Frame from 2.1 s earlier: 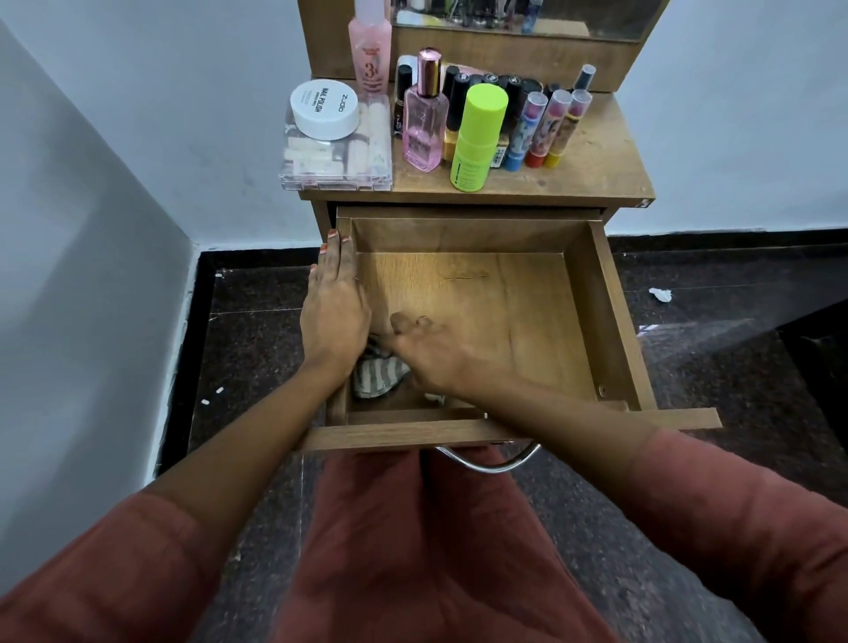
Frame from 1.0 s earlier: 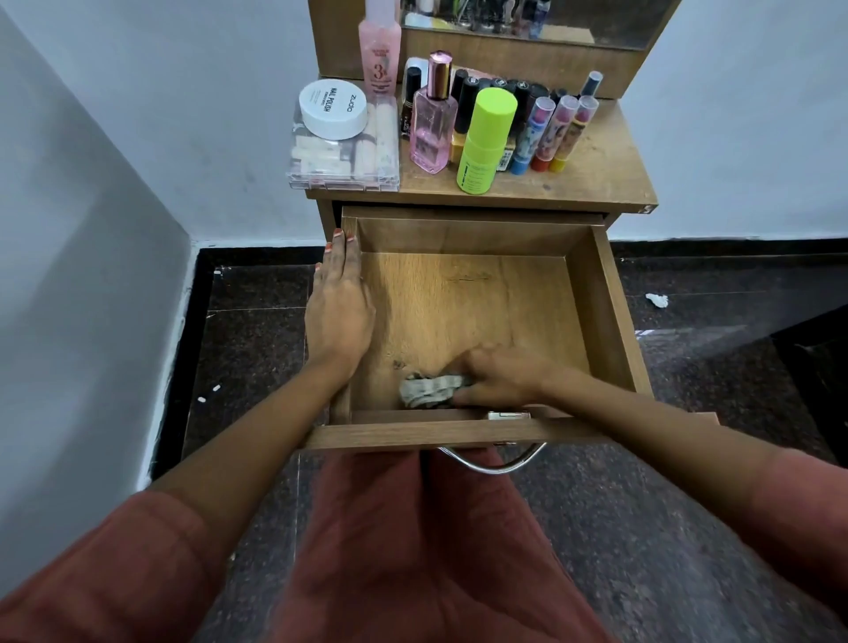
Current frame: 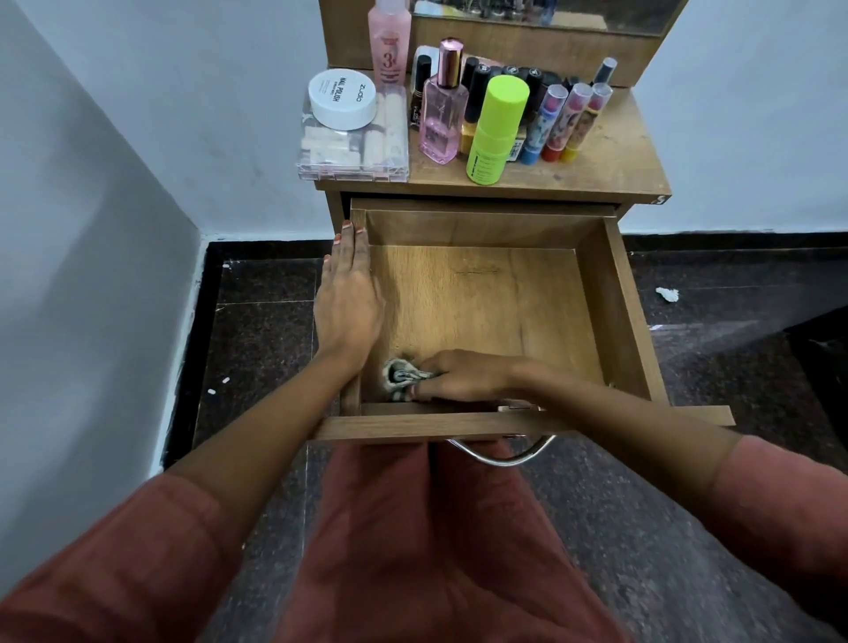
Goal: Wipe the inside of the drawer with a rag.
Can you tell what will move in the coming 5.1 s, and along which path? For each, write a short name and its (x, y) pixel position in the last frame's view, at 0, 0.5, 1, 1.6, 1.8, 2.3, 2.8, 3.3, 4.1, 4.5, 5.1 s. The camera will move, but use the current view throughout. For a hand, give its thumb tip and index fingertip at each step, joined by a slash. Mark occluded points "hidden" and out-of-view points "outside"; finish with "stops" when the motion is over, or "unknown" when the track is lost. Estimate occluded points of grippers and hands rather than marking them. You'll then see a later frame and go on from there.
striped rag: (405, 378) (374, 380) (377, 380) (403, 382) (493, 378) (442, 377) (574, 378) (596, 382) (601, 384) (609, 375) (617, 318)
right hand: (408, 390)/(415, 403) (377, 389)/(381, 396) (385, 387)/(396, 387) (419, 395)/(415, 404) (505, 394)/(481, 387) (452, 386)/(432, 381) (562, 387)/(548, 383) (598, 375)/(591, 365) (593, 378)/(579, 358) (602, 381)/(581, 354) (599, 378)/(586, 363)

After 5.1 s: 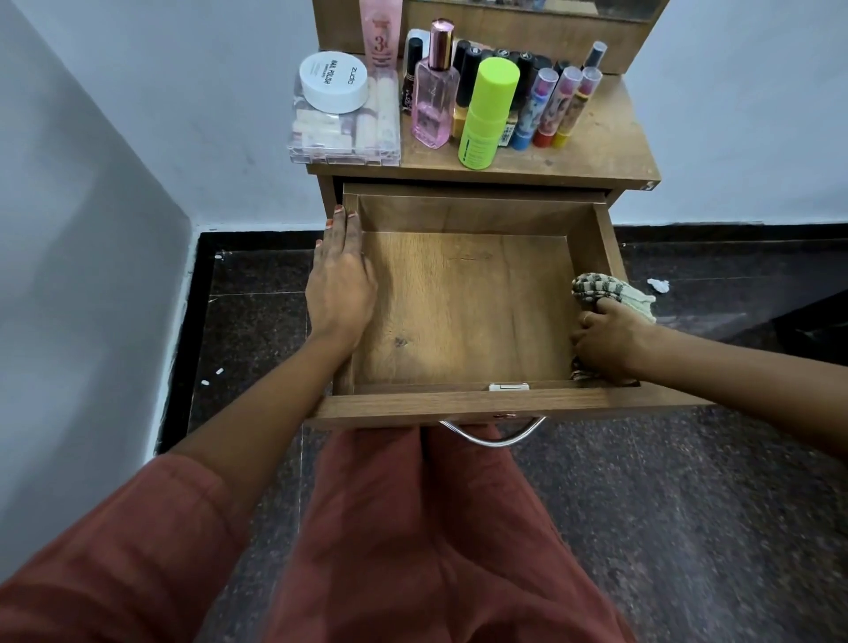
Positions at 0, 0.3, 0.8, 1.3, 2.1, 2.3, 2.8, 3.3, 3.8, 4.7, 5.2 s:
striped rag: (607, 302) (597, 253) (596, 233) (620, 287) (620, 207) (612, 213) (627, 210) (604, 220) (573, 247) (477, 230) (426, 239)
right hand: (590, 362)/(577, 348) (572, 291)/(569, 284) (569, 277)/(561, 265) (563, 331)/(566, 313) (560, 237)/(562, 216) (559, 246)/(561, 234) (569, 234)/(566, 217) (548, 250)/(549, 238) (557, 243)/(545, 216) (488, 228)/(523, 213) (447, 227)/(454, 207)

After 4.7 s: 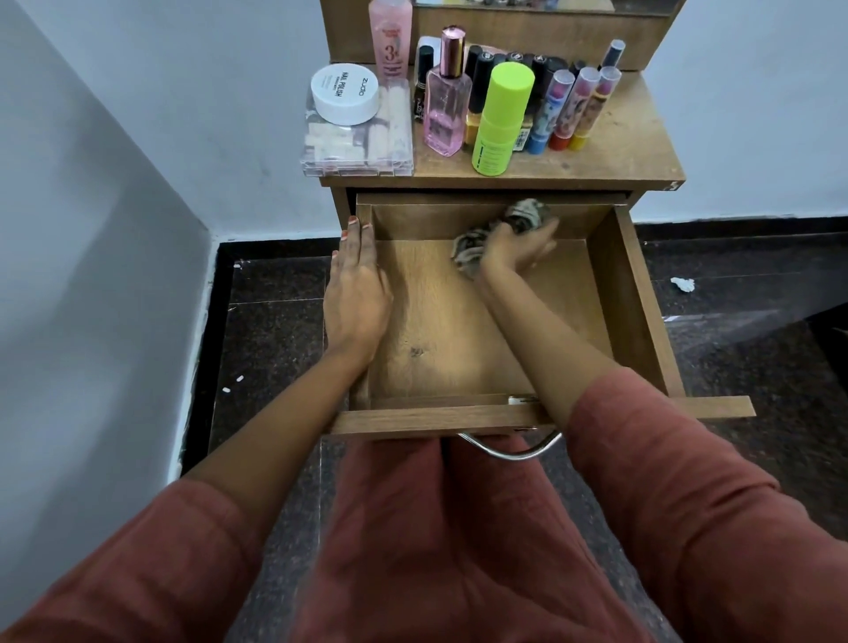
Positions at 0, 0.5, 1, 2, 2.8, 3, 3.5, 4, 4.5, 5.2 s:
striped rag: (493, 236) (442, 246) (544, 239) (485, 239) (387, 231) (386, 232) (389, 233) (385, 236) (389, 234) (515, 241)
right hand: (504, 234)/(540, 217) (462, 234)/(469, 214) (576, 229)/(595, 225) (493, 241)/(535, 233) (395, 241)/(391, 222) (394, 237)/(387, 221) (419, 258)/(387, 221) (394, 236)/(391, 220) (409, 253)/(391, 221) (536, 240)/(536, 222)

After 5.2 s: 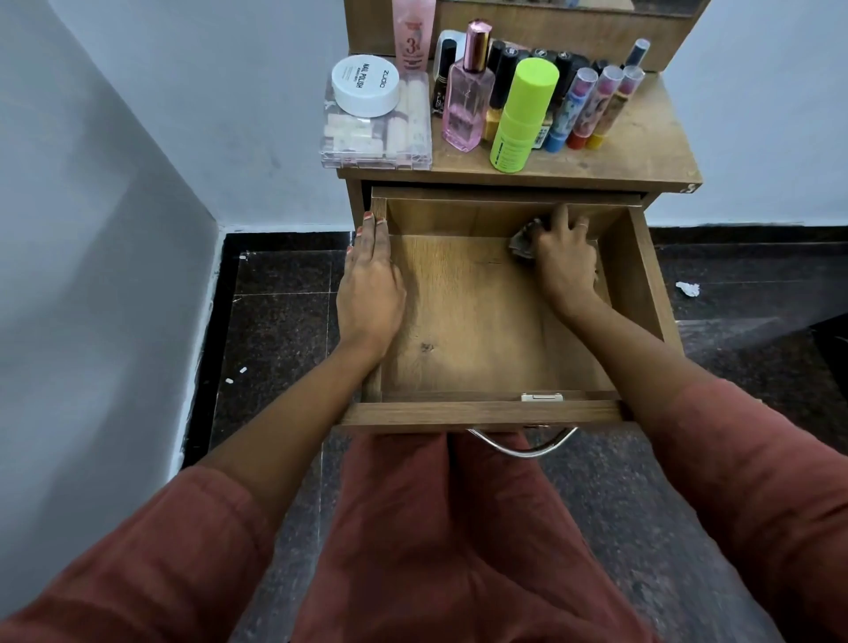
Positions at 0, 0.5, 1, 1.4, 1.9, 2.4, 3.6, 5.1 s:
striped rag: (527, 240) (406, 246) (408, 277) (410, 352) (411, 309) (410, 361) (628, 377) (650, 334)
right hand: (549, 239)/(549, 221) (411, 243)/(400, 219) (402, 270)/(402, 259) (400, 345)/(399, 340) (391, 290)/(393, 281) (417, 363)/(401, 360) (641, 370)/(605, 369) (668, 354)/(641, 337)

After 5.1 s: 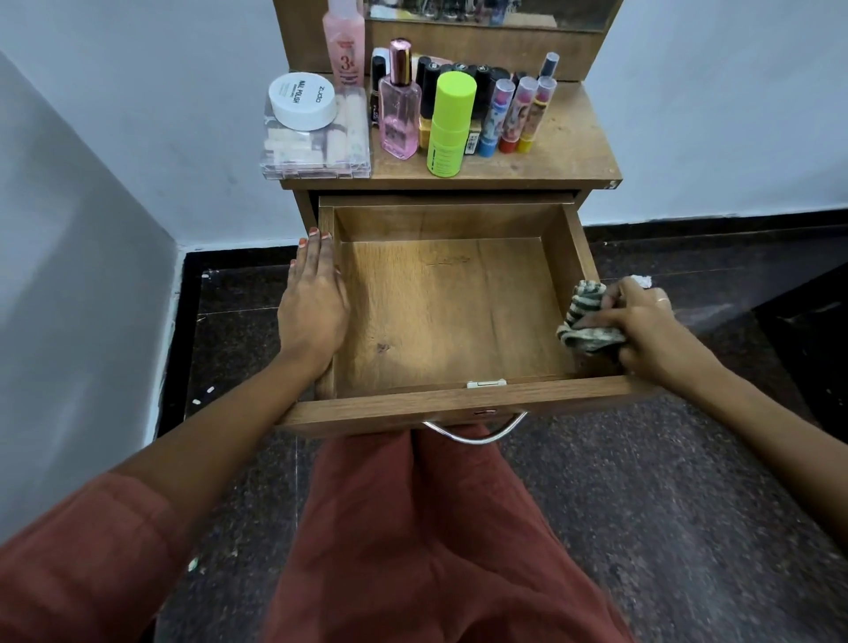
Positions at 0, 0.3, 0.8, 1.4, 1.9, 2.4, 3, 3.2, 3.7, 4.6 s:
striped rag: (587, 320) (563, 236) (584, 302) (554, 210) (567, 222) (459, 211) (375, 216) (361, 211) (362, 219) (341, 342)
left hand: (330, 266)/(320, 230) (329, 266)/(321, 231) (330, 268)/(320, 231) (330, 266)/(322, 232) (330, 268)/(322, 232) (330, 267)/(323, 232) (329, 266)/(322, 229) (329, 266)/(321, 228) (301, 263)/(291, 222) (330, 248)/(338, 215)
right hand: (603, 336)/(579, 322) (592, 263)/(562, 235) (607, 331)/(589, 297) (568, 220)/(567, 204) (533, 226)/(522, 234) (462, 218)/(455, 201) (367, 214)/(345, 190) (361, 216)/(322, 188) (368, 239)/(316, 209) (378, 335)/(305, 334)

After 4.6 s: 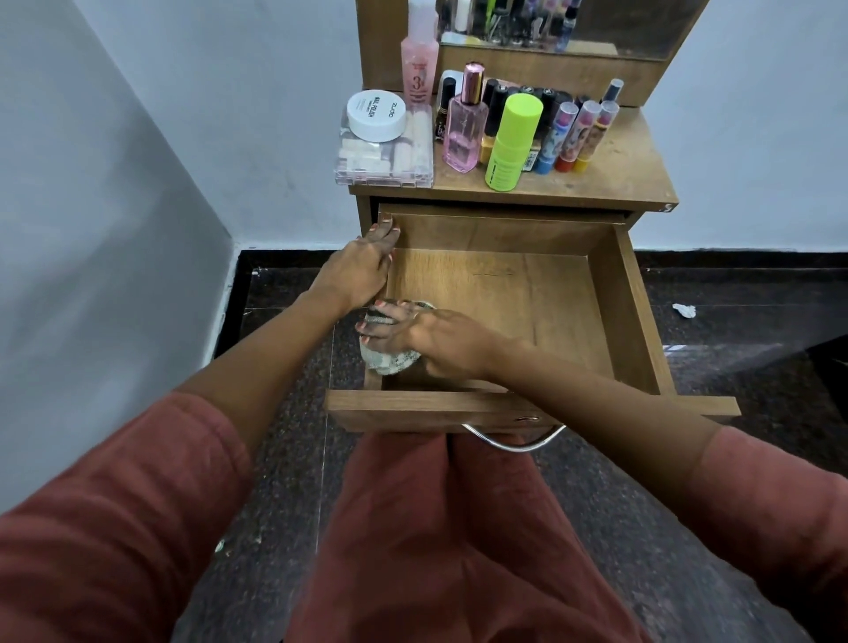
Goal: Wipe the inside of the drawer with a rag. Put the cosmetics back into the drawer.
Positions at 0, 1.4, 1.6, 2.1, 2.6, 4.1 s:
striped rag: (392, 339) (526, 274) (549, 256) (658, 176) (635, 126) (637, 148)
left hand: (387, 252)/(395, 222) (523, 247)/(541, 245) (546, 224)/(567, 232) (661, 196)/(656, 144) (633, 175)/(642, 140) (364, 105)/(326, 117)
right hand: (428, 336)/(359, 330) (545, 266)/(547, 215) (568, 241)/(556, 236) (683, 151)/(687, 153) (641, 144)/(635, 132) (408, 151)/(419, 158)

